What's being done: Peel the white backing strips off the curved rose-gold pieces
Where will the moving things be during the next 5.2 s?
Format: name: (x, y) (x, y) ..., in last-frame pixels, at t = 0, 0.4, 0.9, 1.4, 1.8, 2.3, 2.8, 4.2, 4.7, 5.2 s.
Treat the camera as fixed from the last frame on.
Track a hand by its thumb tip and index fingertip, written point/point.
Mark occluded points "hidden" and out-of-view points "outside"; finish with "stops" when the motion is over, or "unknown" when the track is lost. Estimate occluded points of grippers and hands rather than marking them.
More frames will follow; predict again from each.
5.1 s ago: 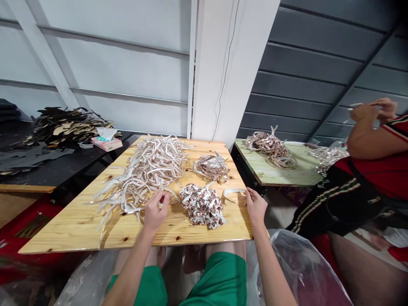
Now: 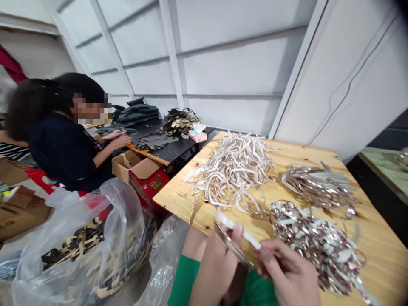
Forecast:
curved rose-gold strip with white backing: (237, 234) (240, 226) (246, 234) (235, 228) (235, 227) (251, 232) (249, 232) (237, 230) (241, 227) (228, 218)
left hand: (243, 227)/(242, 253) (243, 232)/(238, 248) (239, 224)/(240, 246) (226, 216)/(230, 239) (238, 220)/(240, 242) (239, 209)/(232, 233) (244, 218)/(246, 240) (237, 222)/(238, 240) (236, 212)/(230, 238) (210, 207)/(216, 232)
right hand: (257, 240)/(253, 260) (241, 236)/(240, 249) (257, 235)/(255, 246) (242, 227)/(242, 242) (245, 228)/(243, 246) (269, 221)/(269, 246) (271, 220)/(271, 242) (243, 226)/(242, 244) (266, 222)/(270, 246) (264, 225)/(244, 226)

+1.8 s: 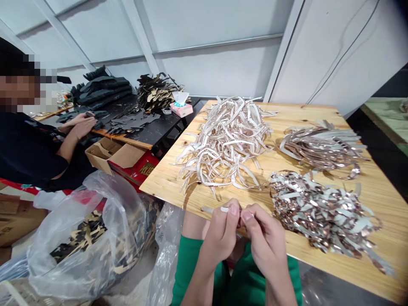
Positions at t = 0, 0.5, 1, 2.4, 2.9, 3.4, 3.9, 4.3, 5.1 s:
curved rose-gold strip with white backing: (232, 212) (250, 216) (248, 215) (234, 213) (238, 212) (223, 204) (227, 212) (236, 213) (241, 212)
left hand: (235, 204)/(238, 226) (234, 192)/(228, 217) (241, 200)/(244, 220) (233, 204)/(235, 222) (231, 196)/(227, 222) (198, 195)/(210, 219) (233, 204)/(231, 222) (236, 204)/(239, 229) (239, 211)/(248, 212)
right hand: (243, 211)/(242, 231) (272, 202)/(272, 229) (275, 200)/(274, 224) (240, 210)/(241, 228) (269, 205)/(272, 228) (267, 209)/(242, 209) (228, 211)/(230, 223) (246, 204)/(243, 223) (274, 211)/(272, 221)

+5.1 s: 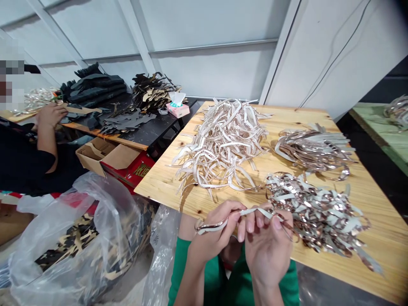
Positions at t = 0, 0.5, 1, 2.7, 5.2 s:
curved rose-gold strip with white backing: (238, 214) (246, 243) (283, 262) (287, 258) hidden
left hand: (236, 213)/(245, 214) (256, 243)/(269, 237) (299, 272)/(305, 257) (322, 271)/(290, 272) unknown
right hand: (270, 213)/(268, 223) (306, 229)/(297, 237) (360, 258)/(354, 276) unknown

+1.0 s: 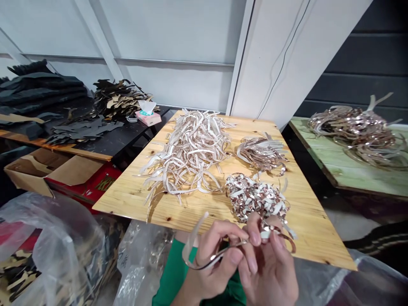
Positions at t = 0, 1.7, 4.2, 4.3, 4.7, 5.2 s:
left hand: (237, 252)/(245, 241) (250, 246)/(238, 257) unknown

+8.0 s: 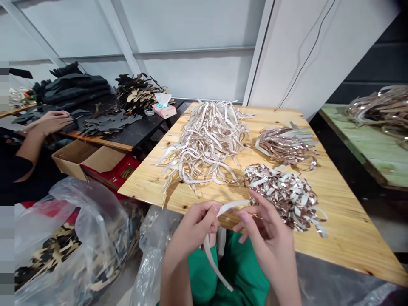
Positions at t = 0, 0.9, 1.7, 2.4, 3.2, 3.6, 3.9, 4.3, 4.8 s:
curved rose-gold strip with white backing: (215, 214) (241, 210) (245, 207) (237, 209) (243, 202) (247, 217) (251, 213) (244, 213) (241, 213)
left hand: (225, 202)/(222, 221) (252, 205)/(254, 222) (246, 204)/(237, 238) (234, 209)/(229, 224) (246, 216)/(240, 222) (245, 209)/(243, 225) (244, 206)/(243, 222) (230, 195)/(229, 218) (251, 211)/(242, 225)
right hand: (242, 214)/(244, 195) (261, 208)/(259, 205) (260, 216)/(252, 221) (240, 208)/(236, 212) (242, 215)/(239, 222) (253, 214)/(250, 229) (265, 209)/(258, 224) (289, 207)/(277, 223) (249, 215)/(246, 222)

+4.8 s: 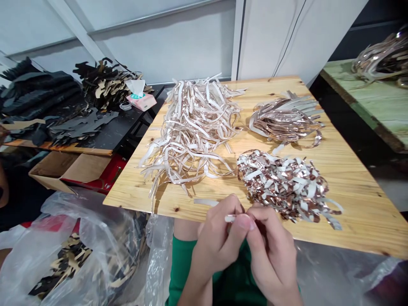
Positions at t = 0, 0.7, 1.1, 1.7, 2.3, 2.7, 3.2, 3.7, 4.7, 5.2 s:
curved rose-gold strip with white backing: (235, 218) (255, 222) (255, 222) (256, 210) (231, 217) (241, 220) (250, 238) (257, 238) (224, 218) (213, 219)
left hand: (246, 219)/(237, 231) (239, 194)/(236, 224) (252, 221)/(252, 237) (233, 181)/(234, 209) (229, 213)/(227, 229) (231, 201)/(241, 233) (244, 252)/(234, 239) (269, 236)/(256, 247) (207, 218)/(217, 235) (203, 212)/(214, 230)
right hand: (245, 220)/(241, 230) (284, 210)/(284, 240) (293, 219)/(290, 247) (359, 235)/(349, 240) (236, 217)/(239, 236) (262, 211)/(261, 241) (282, 235)/(282, 264) (320, 233)/(317, 261) (297, 249)/(295, 203) (234, 222)/(233, 224)

